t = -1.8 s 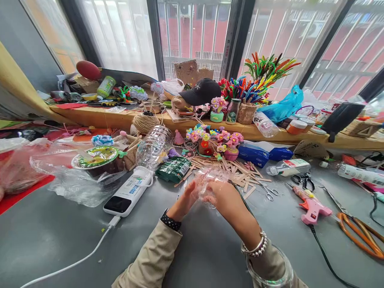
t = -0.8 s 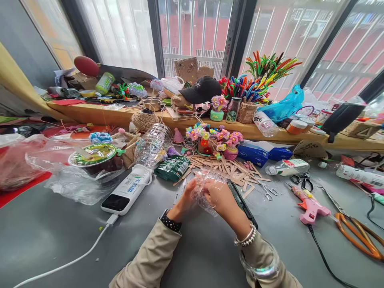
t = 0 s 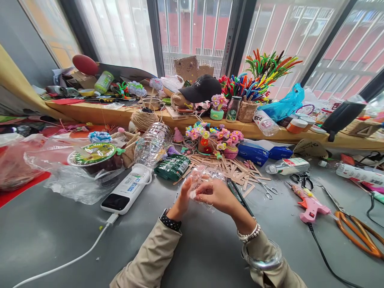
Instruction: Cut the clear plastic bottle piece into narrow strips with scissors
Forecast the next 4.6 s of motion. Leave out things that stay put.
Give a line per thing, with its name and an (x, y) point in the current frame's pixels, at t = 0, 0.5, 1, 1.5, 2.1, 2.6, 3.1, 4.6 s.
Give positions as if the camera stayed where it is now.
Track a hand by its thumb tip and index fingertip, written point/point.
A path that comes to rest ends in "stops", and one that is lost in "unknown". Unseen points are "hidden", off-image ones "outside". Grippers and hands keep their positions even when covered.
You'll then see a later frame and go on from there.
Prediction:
clear plastic bottle bottom piece: (204, 182) (201, 178) (201, 178) (206, 185) (207, 185) (193, 174) (204, 183) (223, 204)
crumpled white tissue: (193, 194) (196, 186) hidden hidden hidden (217, 177) (248, 163) (235, 167)
large ribbed clear bottle section: (152, 145) (152, 145) (152, 145) (152, 145) (152, 145) (152, 145) (152, 145) (158, 137)
left hand: (190, 176)/(207, 172) (189, 175)/(204, 166) (185, 173)/(201, 165) (195, 183)/(203, 167) (193, 188)/(201, 164) (173, 169)/(197, 160) (188, 167)/(210, 170) (169, 150)/(147, 133)
right hand: (195, 198)/(192, 201) (196, 186)/(194, 189) (208, 180)/(202, 183) (202, 187)/(197, 193) (196, 197)/(193, 200) (218, 182)/(216, 179) (253, 167)/(248, 158) (237, 166)/(233, 162)

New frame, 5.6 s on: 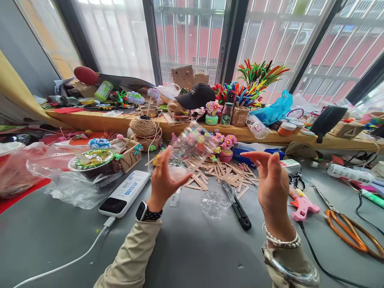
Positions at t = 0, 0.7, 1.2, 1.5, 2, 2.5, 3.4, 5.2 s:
clear plastic bottle bottom piece: (215, 205) (215, 205) (215, 205) (215, 205) (214, 197) (214, 198) (213, 202) (213, 198)
crumpled white tissue: (178, 172) (156, 168) (142, 166) stops
large ribbed clear bottle section: (191, 150) (155, 142) (152, 145) stops
dark green tissue packet: (167, 171) (167, 171) (165, 166) (170, 173) (170, 173) (170, 173) (170, 171) (301, 177)
left hand: (190, 174)/(171, 148) (164, 152)/(140, 138) (169, 175)/(177, 173) (195, 200)/(193, 169) (213, 216)/(204, 178) (211, 219)/(202, 174) (175, 182)/(178, 171) (211, 216)/(201, 174)
right hand: (275, 155)/(247, 155) (297, 155)/(258, 161) (271, 153)/(255, 158) (274, 154)/(260, 160) (243, 202)/(244, 201) (264, 186)/(264, 190) (266, 177)/(273, 169) (255, 170)/(254, 169)

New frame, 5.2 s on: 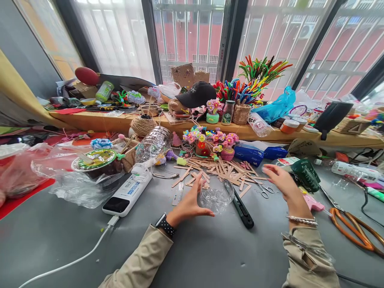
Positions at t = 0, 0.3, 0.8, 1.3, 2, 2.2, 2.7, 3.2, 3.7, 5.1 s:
clear plastic bottle bottom piece: (215, 197) (210, 193) (208, 185) (191, 172) (176, 170) (178, 170) (205, 161) (204, 165) stops
wooden popsicle stick: hidden hidden hidden hidden hidden (253, 185) (222, 161) (217, 162) (217, 161) (220, 166)
left hand: (213, 215)/(202, 173) (211, 201)/(199, 173) (207, 202)/(193, 162) (171, 173)/(185, 164) (159, 168)/(178, 165) (160, 167)/(180, 167) (188, 156)/(206, 158) (190, 160)/(207, 164) (190, 161)/(207, 164) (188, 161)/(207, 160)
right hand: (258, 168)/(256, 167) (222, 184)/(220, 174) (216, 194)/(215, 159) (246, 181)/(245, 179) (252, 187)/(250, 187) (256, 188)/(255, 191) (221, 169)/(221, 171) (216, 171)/(220, 173) (216, 170)/(220, 172) (217, 174)/(221, 177)

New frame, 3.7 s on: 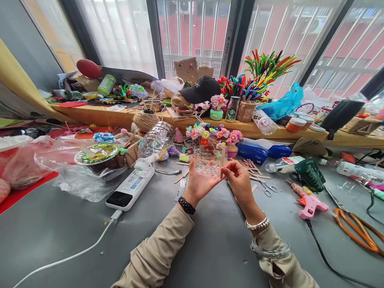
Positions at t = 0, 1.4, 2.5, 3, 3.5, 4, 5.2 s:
clear plastic bottle bottom piece: (208, 162) (207, 162) (207, 162) (209, 166) (209, 165) (208, 164) (219, 173)
wooden popsicle stick: (223, 158) (225, 163) (225, 163) (219, 166) (220, 166) (221, 165) (225, 197)
left hand: (193, 157)/(211, 160) (191, 158)/(211, 157) (192, 159)/(215, 160) (197, 159)/(221, 163) (198, 159)/(224, 163) (195, 159)/(216, 160) (213, 180)/(212, 157)
right hand: (221, 167)/(225, 169) (221, 171)/(225, 174) (220, 172)/(225, 176) (219, 175)/(224, 153) (219, 174)/(223, 152) (219, 174)/(216, 157) (236, 162)/(235, 166)

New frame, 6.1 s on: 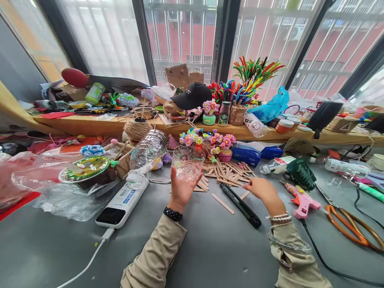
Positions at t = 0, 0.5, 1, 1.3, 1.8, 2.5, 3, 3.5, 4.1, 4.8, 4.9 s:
clear plastic bottle bottom piece: (187, 165) (186, 165) (197, 168) (198, 172) (197, 170) (201, 175) (203, 176) stops
small silver scissors: hidden hidden (260, 189) (259, 188) (243, 175) (219, 188) (221, 188) (222, 188) stops
left hand: (174, 165)/(186, 160) (178, 166)/(181, 161) (186, 168)/(191, 161) (194, 174)/(192, 161) (188, 171)/(194, 161) (188, 182)/(195, 164) (195, 185)/(194, 162) (197, 185)/(192, 161) (197, 184)/(196, 163) stops
right hand: (243, 187)/(248, 191) (237, 195)/(243, 197) (265, 194)/(266, 188) (262, 194)/(264, 193) (240, 177)/(241, 183) (217, 195)/(223, 204) (216, 194)/(227, 202) (217, 192)/(227, 201) stops

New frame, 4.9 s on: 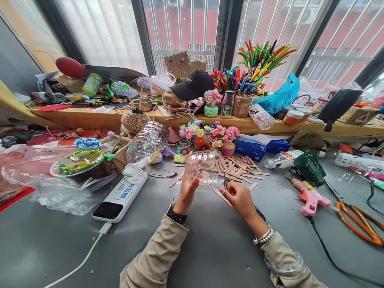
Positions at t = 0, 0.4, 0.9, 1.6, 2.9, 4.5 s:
left hand: (196, 177)/(198, 156) (195, 178)/(196, 156) (190, 177)/(196, 158) (194, 176)/(200, 159) (197, 173)/(201, 160) (195, 169)/(200, 156)

